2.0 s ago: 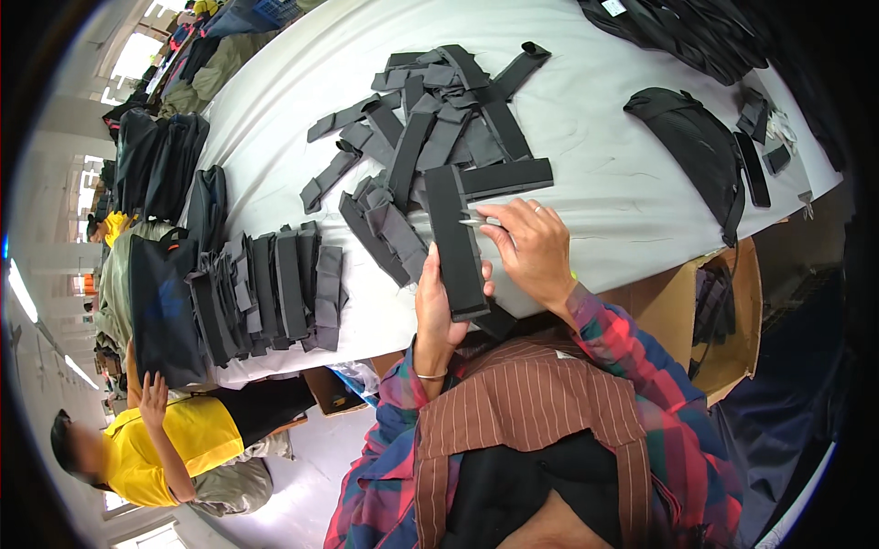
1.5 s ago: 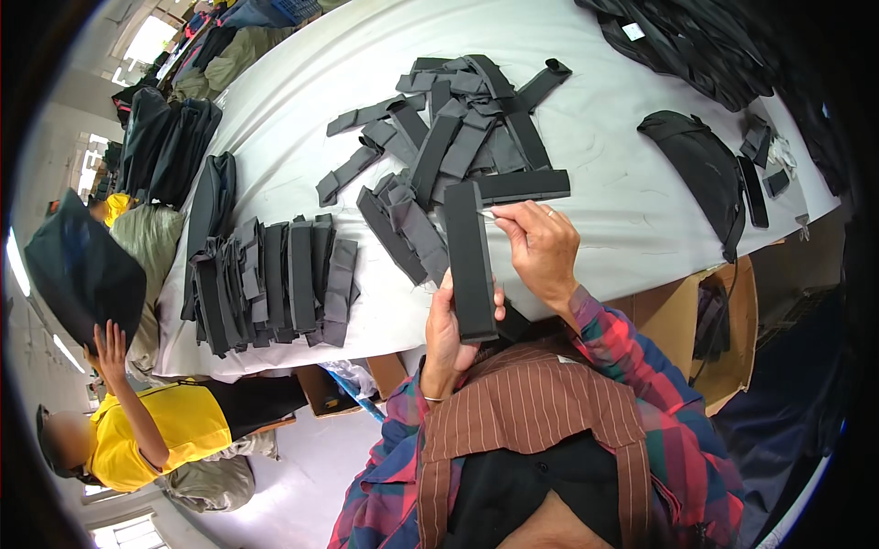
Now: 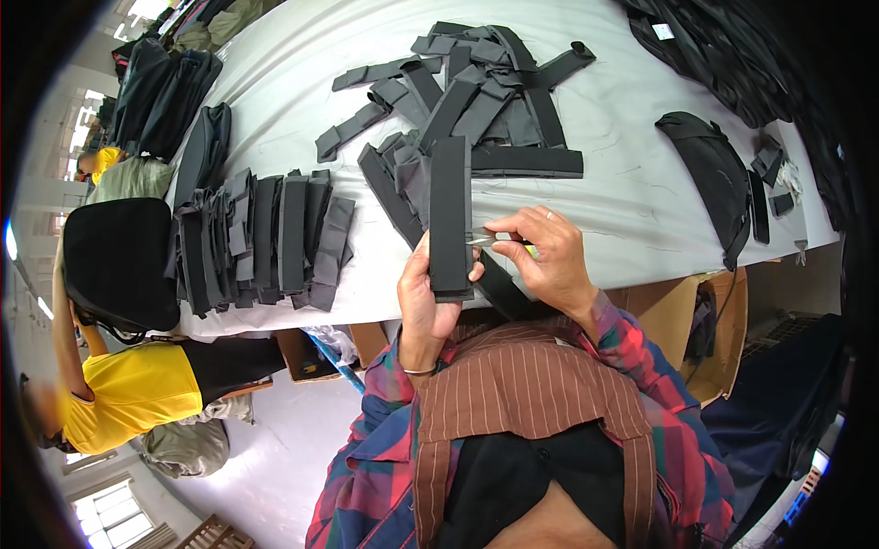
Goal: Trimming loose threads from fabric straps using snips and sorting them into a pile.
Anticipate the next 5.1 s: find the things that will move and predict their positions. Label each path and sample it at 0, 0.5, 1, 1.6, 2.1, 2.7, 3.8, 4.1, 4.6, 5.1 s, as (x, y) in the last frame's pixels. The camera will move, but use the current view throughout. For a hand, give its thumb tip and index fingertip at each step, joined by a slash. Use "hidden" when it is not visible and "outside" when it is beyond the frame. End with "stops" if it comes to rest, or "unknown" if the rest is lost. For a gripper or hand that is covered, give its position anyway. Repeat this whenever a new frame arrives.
black and grey fabric strap: (450, 217) (457, 222) (470, 232) (474, 237) (479, 236) (477, 241) (455, 226) (438, 211) (422, 202) (446, 209)
thread snips with green ribbon: (497, 237) (516, 214) (489, 186) (506, 166) (506, 161) (517, 163) (519, 171) (478, 241) (463, 256) (511, 228)
left hand: (424, 244)/(448, 225) (430, 246)/(457, 230) (436, 252)/(464, 226) (447, 261)/(468, 237) (449, 266)/(459, 240) (443, 268)/(459, 243) (434, 255)/(455, 229) (416, 231)/(434, 208) (410, 221)/(413, 193) (472, 241)/(435, 205)
right hand: (498, 245)/(496, 229) (498, 220)/(501, 208) (490, 189)/(490, 178) (500, 167)/(503, 158) (501, 161)/(508, 156) (513, 166)/(517, 158) (516, 178)/(514, 168) (480, 245)/(478, 231) (460, 276)/(454, 245) (500, 231)/(484, 216)

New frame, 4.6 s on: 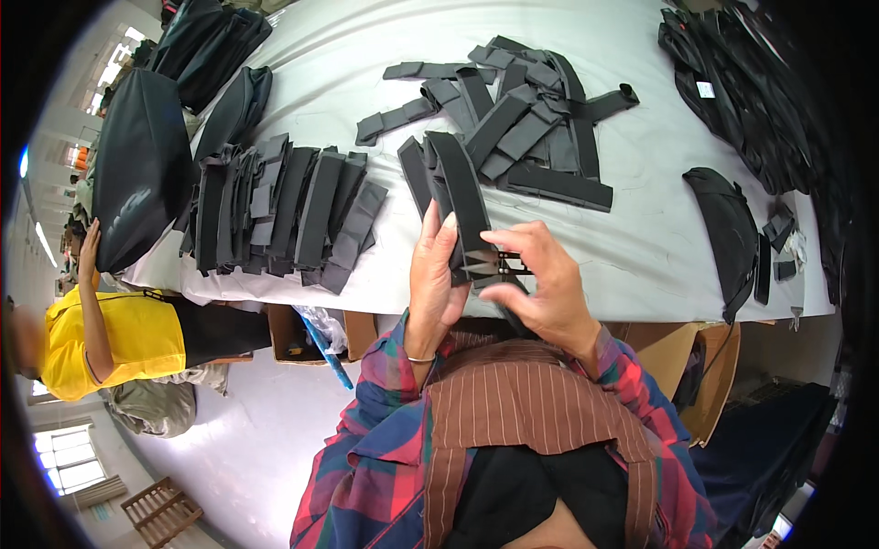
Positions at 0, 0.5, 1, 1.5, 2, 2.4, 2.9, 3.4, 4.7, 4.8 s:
black and grey fabric strap: (463, 203) (489, 215) (506, 245) (499, 253) (492, 240) (493, 237) (495, 249) (503, 243) (503, 218) (502, 215)
thread snips with green ribbon: (497, 262) (547, 245) (555, 229) (535, 241) (546, 229) (539, 234) (552, 225) (585, 208) (542, 231) (540, 224)
left hand: (450, 218)/(454, 193) (508, 250)/(478, 209) (505, 274)/(516, 233) (490, 247)/(497, 226) (488, 267)/(484, 222) (487, 281)/(506, 237) (501, 273)/(492, 258) (491, 275)/(490, 258) (491, 233)/(492, 223) (496, 235)/(493, 221)
right hand: (490, 282)/(491, 250) (535, 246)/(526, 228) (533, 227)/(535, 223) (506, 243)/(507, 241) (512, 230)/(510, 230) (507, 238)/(504, 235) (520, 225)/(519, 224) (549, 207)/(548, 212) (537, 237)/(538, 221) (533, 231)/(535, 215)

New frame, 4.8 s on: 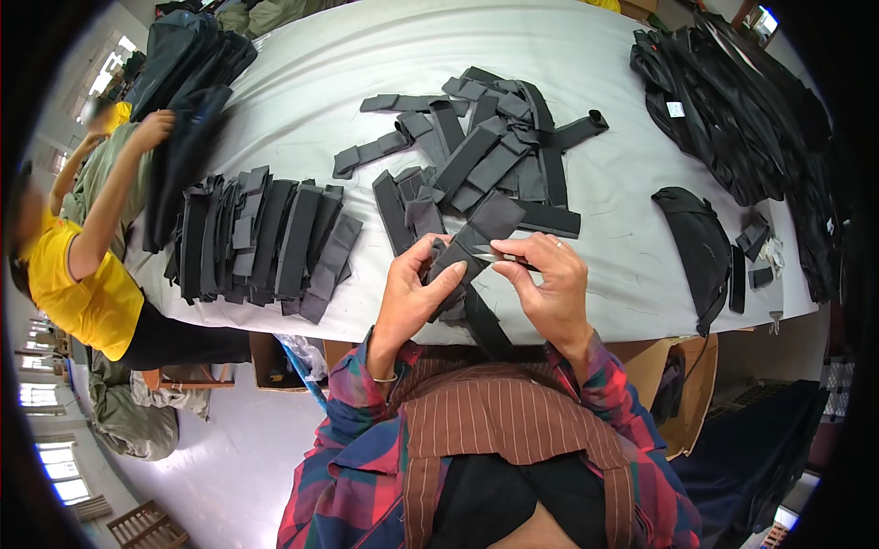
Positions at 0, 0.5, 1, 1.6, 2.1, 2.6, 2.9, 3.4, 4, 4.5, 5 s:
black and grey fabric strap: (470, 247) (462, 243) (453, 229) (450, 245) (450, 246) (467, 248) (452, 239) (467, 256) (476, 261) (469, 242) (452, 226)
thread snips with green ribbon: (505, 255) (492, 252) (494, 252) (479, 261) (479, 265) (475, 257) (505, 257) (488, 308) (510, 260) (519, 279) (537, 266)
left hand: (464, 266)/(462, 253) (459, 273)/(453, 258) (440, 263)/(437, 254) (441, 279)/(437, 271) (442, 291)/(445, 282) (451, 301)/(456, 291) (446, 269)/(436, 263) (439, 253)/(456, 251) (471, 266)/(466, 244) (476, 264)/(463, 233) (479, 254)/(449, 227)
right hand: (499, 262)/(500, 246) (489, 259)/(492, 244) (490, 258)/(493, 246) (474, 269)/(478, 253) (473, 269)/(480, 258) (470, 256)/(477, 246) (487, 271)/(491, 243) (495, 305)/(471, 293) (486, 264)/(489, 264) (518, 289)/(521, 268) (527, 275)/(538, 261)

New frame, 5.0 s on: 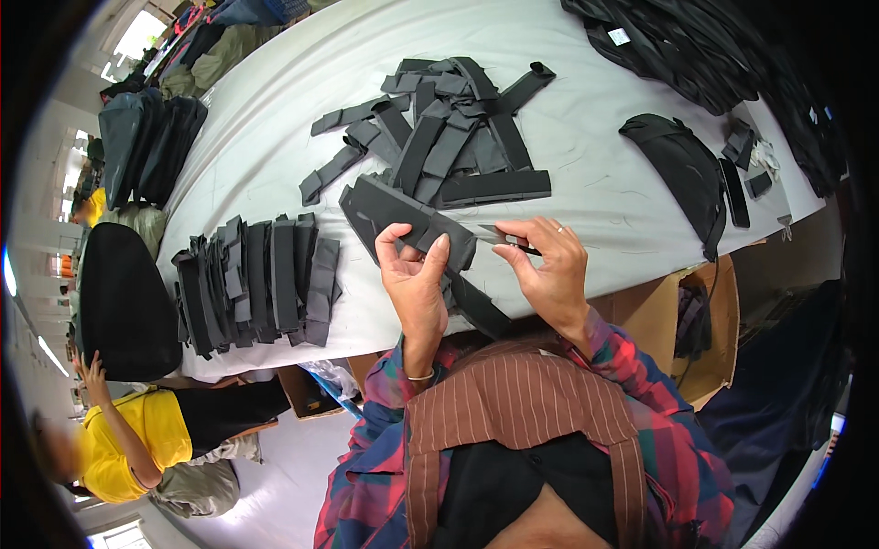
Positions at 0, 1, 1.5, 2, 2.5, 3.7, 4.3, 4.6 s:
black and grey fabric strap: (412, 222) (407, 230) (407, 230) (437, 215) (448, 226) (449, 222) (468, 267) (466, 251)
thread snips with green ribbon: (505, 237) (512, 226) (495, 228) (492, 254) (492, 274) (489, 278) (522, 219) (516, 241)
left hand: (445, 242)/(410, 224) (436, 242)/(404, 238) (430, 243)/(399, 240) (447, 245)/(435, 224) (453, 259)/(444, 236) (457, 247)/(456, 229) (453, 241)/(475, 260) (461, 250)/(476, 245)
right hand: (497, 249)/(504, 233) (496, 229)/(505, 216) (487, 235)/(493, 219) (494, 267)/(488, 247) (496, 284)/(493, 270) (482, 273)/(476, 255) (498, 235)/(476, 219) (488, 247)/(485, 228)

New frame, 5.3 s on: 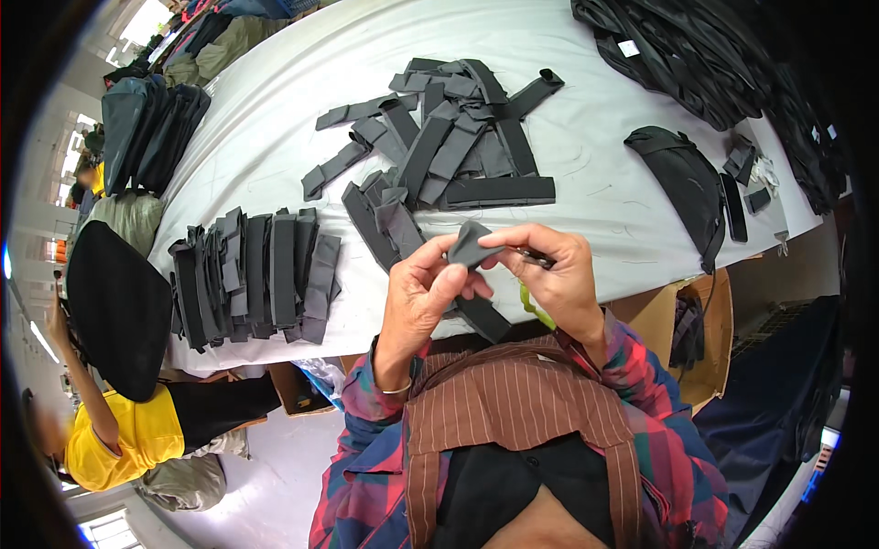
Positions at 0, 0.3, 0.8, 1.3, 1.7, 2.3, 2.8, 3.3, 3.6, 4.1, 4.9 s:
black and grey fabric strap: (471, 250) (481, 270) (484, 282) (483, 285) (488, 288) (488, 289) (487, 289) (490, 292) (489, 292) (474, 222) (437, 257)
thread snips with green ribbon: (530, 254) (523, 239) (508, 225) (509, 226) (490, 222) (507, 215) (497, 217) (483, 226) (481, 226) (518, 236) (485, 299)
left hand: (459, 259)/(477, 240) (458, 250)/(472, 250) (470, 250)/(471, 243) (466, 245)/(472, 244) (468, 242)/(478, 235) (465, 243)/(476, 239) (467, 244)/(476, 237) (470, 245)/(479, 238) (469, 246)/(478, 239) (471, 291)/(500, 269) (424, 232)/(410, 215)
right hand: (498, 262)/(482, 244) (496, 242)/(482, 234) (485, 232)/(481, 223) (488, 238)/(485, 213) (503, 228)/(488, 206) (511, 225)/(472, 216) (498, 227)/(483, 200) (498, 231)/(494, 221) (498, 230)/(494, 225) (513, 249)/(495, 224) (480, 294)/(460, 265)

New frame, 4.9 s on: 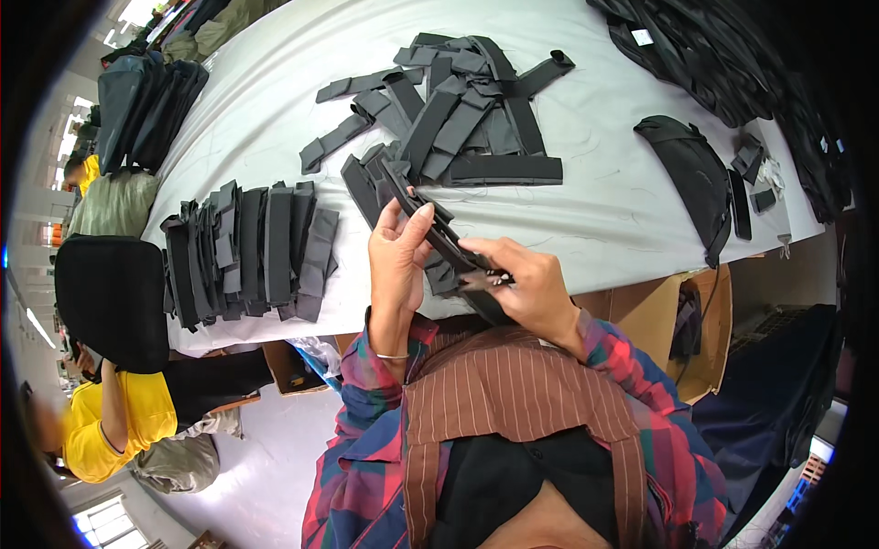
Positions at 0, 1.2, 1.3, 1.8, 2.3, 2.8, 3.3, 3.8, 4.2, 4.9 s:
black and grey fabric strap: (439, 233) (433, 235) (433, 229) (431, 233) (419, 239) (425, 246) (424, 245) (423, 245) (424, 239) (466, 274)
thread snips with green ribbon: (489, 279) (508, 240) (507, 240) (500, 252) (491, 244) (470, 246) (471, 245) (470, 245) (470, 244) (461, 218)
left hand: (428, 207)/(412, 190) (430, 234)/(416, 211) (427, 237)/(409, 211) (424, 244)/(400, 213) (445, 259)/(395, 220) (466, 274)/(413, 233) (465, 272)/(412, 232) (461, 272)/(404, 233) (443, 249)/(399, 212) (461, 261)/(436, 215)
right hand: (483, 274)/(464, 242) (485, 245)/(493, 238) (491, 247)/(498, 230) (494, 256)/(500, 244) (495, 252)/(498, 239) (475, 251)/(483, 249) (479, 248)/(487, 246) (473, 254)/(480, 248) (486, 250)/(489, 246) (473, 229)/(469, 215)

